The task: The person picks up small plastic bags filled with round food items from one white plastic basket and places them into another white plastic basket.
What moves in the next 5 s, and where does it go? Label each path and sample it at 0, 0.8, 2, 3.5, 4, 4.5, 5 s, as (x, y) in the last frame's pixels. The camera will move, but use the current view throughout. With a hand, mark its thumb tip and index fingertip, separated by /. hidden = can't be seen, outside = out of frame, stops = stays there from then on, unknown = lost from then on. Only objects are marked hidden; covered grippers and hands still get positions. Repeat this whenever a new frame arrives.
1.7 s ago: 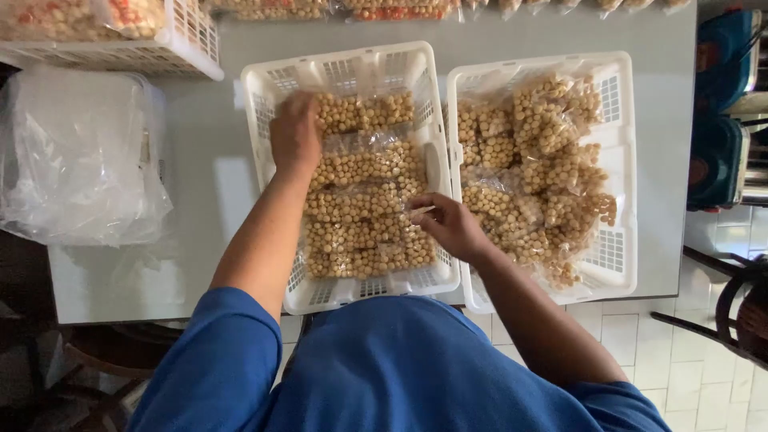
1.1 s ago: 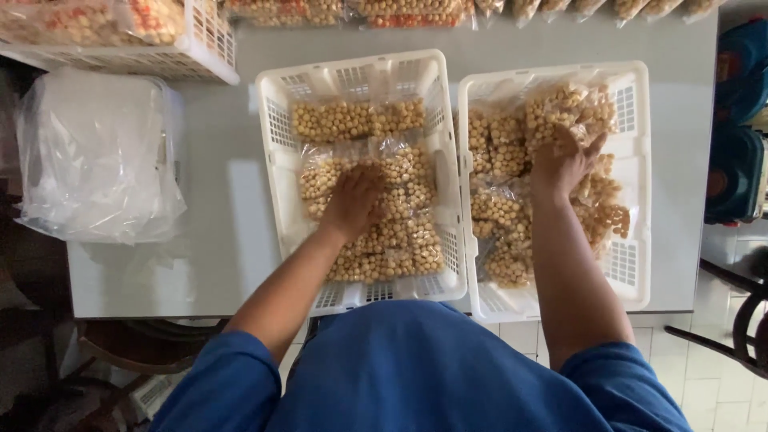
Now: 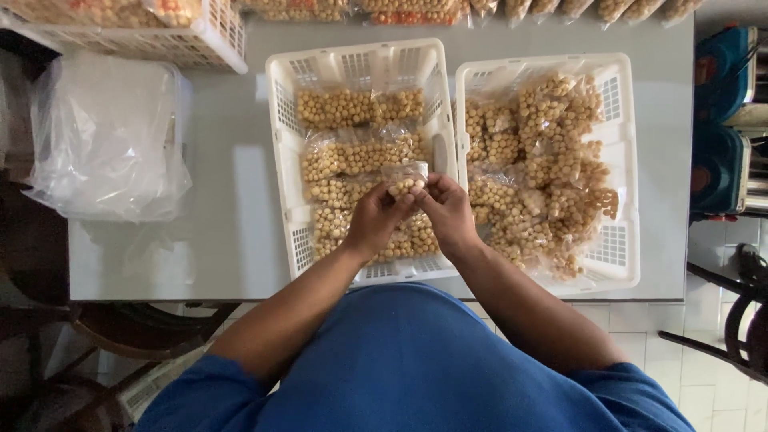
small clear bag of round snacks: (407, 182) (376, 201) (396, 191) (359, 101) stops
small clear bag of round snacks: hidden hidden hidden (538, 110) (545, 116) (507, 126) (406, 190)
left hand: (416, 194)/(412, 199) (382, 210)/(384, 215) (391, 210)/(388, 205) (369, 133)/(373, 111) (395, 189)/(392, 158) (413, 200)/(410, 176) (408, 200)/(405, 211)
right hand: (411, 187)/(414, 180) (398, 208)/(406, 200) (384, 197)/(395, 209) (512, 129)/(519, 109) (519, 127)/(543, 111) (504, 136)/(506, 136) (410, 210)/(422, 196)

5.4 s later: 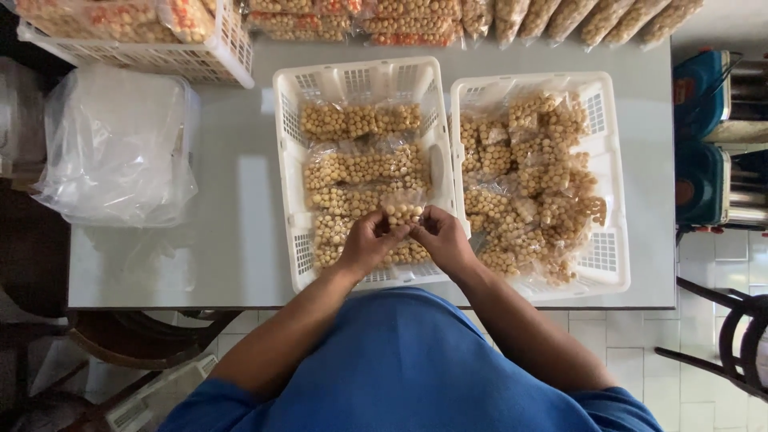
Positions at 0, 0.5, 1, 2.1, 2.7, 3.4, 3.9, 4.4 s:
small clear bag of round snacks: (403, 210) (402, 220) (394, 218) (417, 208) (411, 192) (377, 111) stops
left hand: (410, 228)/(402, 229) (419, 239)/(402, 244) (403, 234)/(392, 242) (400, 221)/(412, 209) (412, 217)/(404, 207) (380, 127)/(373, 121) (465, 161)/(467, 161) (401, 161)/(442, 170)
right hand: (402, 227)/(414, 228) (411, 229)/(418, 231) (407, 230)/(418, 214) (391, 229)/(416, 192) (403, 201)/(394, 210) (438, 190)/(428, 175) (503, 130)/(516, 108) (517, 122)/(529, 117)

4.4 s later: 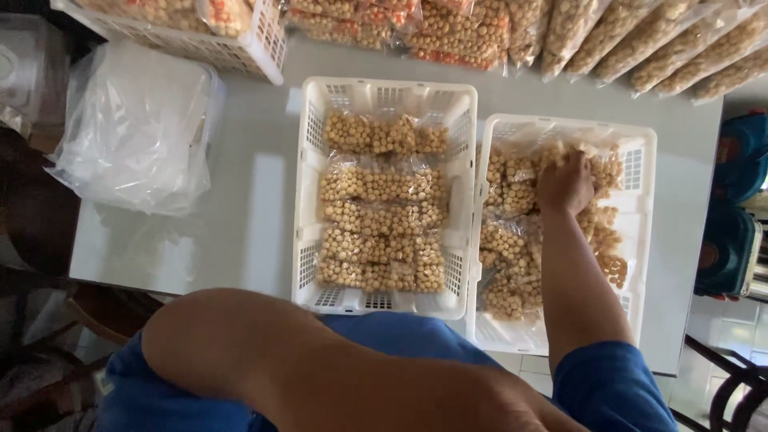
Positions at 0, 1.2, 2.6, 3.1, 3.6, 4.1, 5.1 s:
small clear bag of round snacks: (560, 157) (486, 174) (423, 197) (434, 202) (414, 132) (405, 136) (405, 136)
small clear bag of round snacks: hidden hidden hidden (569, 165) (569, 165) (566, 162) (434, 261)
left hand: (455, 376)/(498, 364) outside (423, 216)/(425, 208) (431, 225)/(423, 221) (428, 139)/(418, 131) (431, 199)/(433, 177) (432, 284)/(427, 263)
right hand: (552, 165)/(566, 162) (483, 184)/(484, 174) (422, 215)/(430, 204) (442, 213)/(445, 215) (502, 217)/(509, 205) (547, 167)/(563, 147) (429, 269)/(440, 277)

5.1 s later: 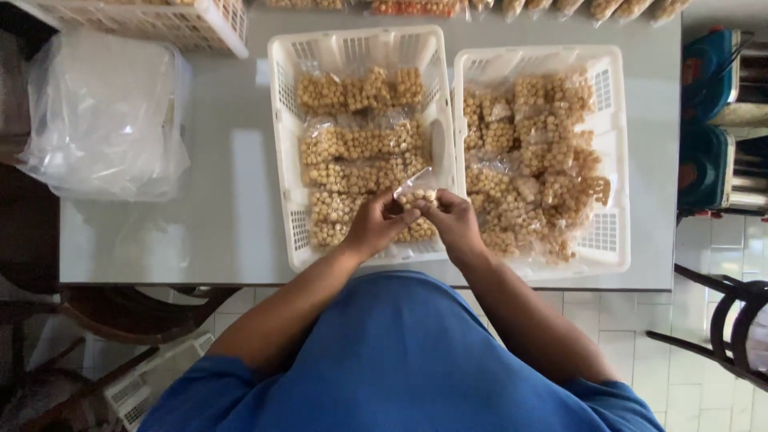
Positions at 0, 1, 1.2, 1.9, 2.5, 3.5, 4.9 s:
small clear bag of round snacks: (415, 192) (399, 218) (405, 214) (416, 216) (416, 227) stops
small clear bag of round snacks: hidden hidden (498, 238) (498, 238) (496, 239) (428, 223) (392, 223)
left hand: (417, 215)/(410, 198) (396, 229)/(392, 223) (401, 228)/(395, 216) (421, 236)/(418, 237) (412, 224)/(413, 216) (431, 233)/(424, 232) (397, 229)/(393, 211)
right hand: (412, 200)/(423, 207) (409, 225)/(411, 216) (419, 222)/(423, 208) (500, 238)/(500, 227) (496, 236)/(502, 229) (430, 229)/(437, 224) (402, 227)/(410, 222)

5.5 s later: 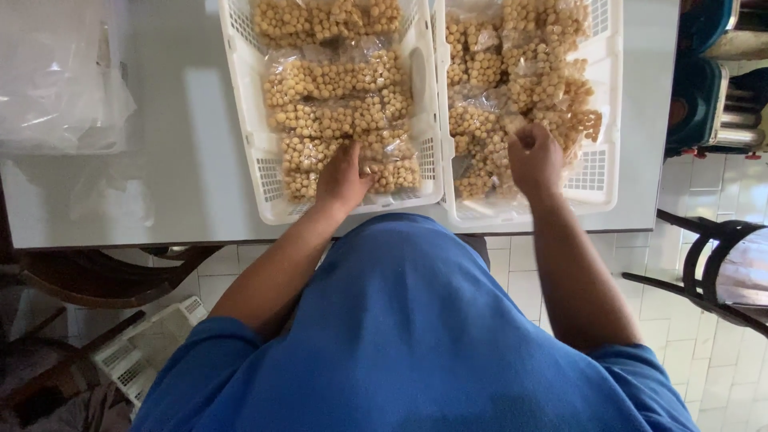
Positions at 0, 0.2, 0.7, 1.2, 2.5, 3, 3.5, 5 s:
small clear bag of round snacks: hidden (528, 164) (457, 137) (368, 145) (338, 179) (346, 179) stops
small clear bag of round snacks: hidden hidden hidden hidden hidden (515, 176) (525, 173) (314, 174)
left hand: (373, 175)/(361, 149) (368, 167)/(356, 131) (365, 154)/(361, 144) (376, 166)/(365, 159) (343, 182)/(333, 179) (334, 173)/(327, 154) (334, 180)/(336, 171) (301, 175)/(293, 154)
right hand: (511, 141)/(515, 137) (510, 171)/(530, 150) (440, 150)/(460, 120) (386, 164)/(387, 151) (502, 143)/(504, 134) (501, 193)/(501, 192) (512, 157)/(516, 147) (459, 123)/(449, 112)

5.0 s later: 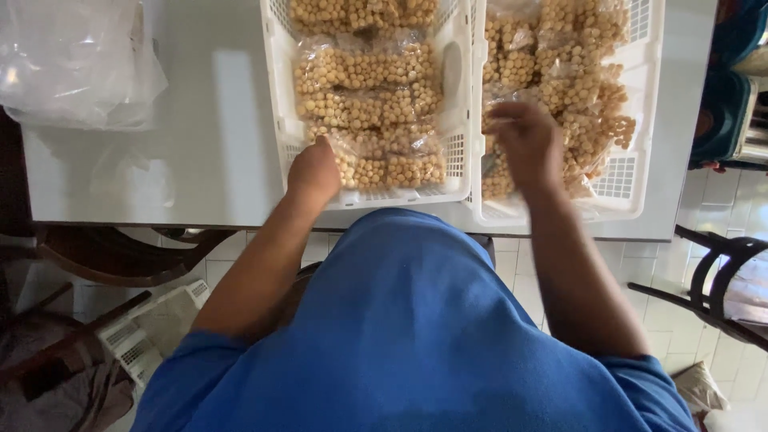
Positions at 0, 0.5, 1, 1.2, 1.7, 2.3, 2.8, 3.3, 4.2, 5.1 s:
small clear bag of round snacks: (499, 182) (498, 182) (505, 170) (534, 125) (414, 145) (416, 138) (413, 150) (414, 145) (330, 169) (333, 168)
left hand: (327, 166)/(320, 145) (341, 173)/(327, 152) (346, 167)/(344, 158) (371, 160)/(371, 152) (425, 159)/(414, 144) (418, 154)/(406, 166) (415, 159)/(408, 167) (417, 163)/(419, 158) (319, 159)/(315, 140) (359, 185)/(348, 191)
right hand: (497, 124)/(487, 112) (497, 186)/(497, 184) (509, 168)/(507, 163) (546, 130)/(558, 115) (426, 156)/(432, 153) (433, 152)/(432, 153) (430, 158)/(431, 152) (410, 168)/(421, 158) (482, 126)/(486, 104) (513, 168)/(523, 145)

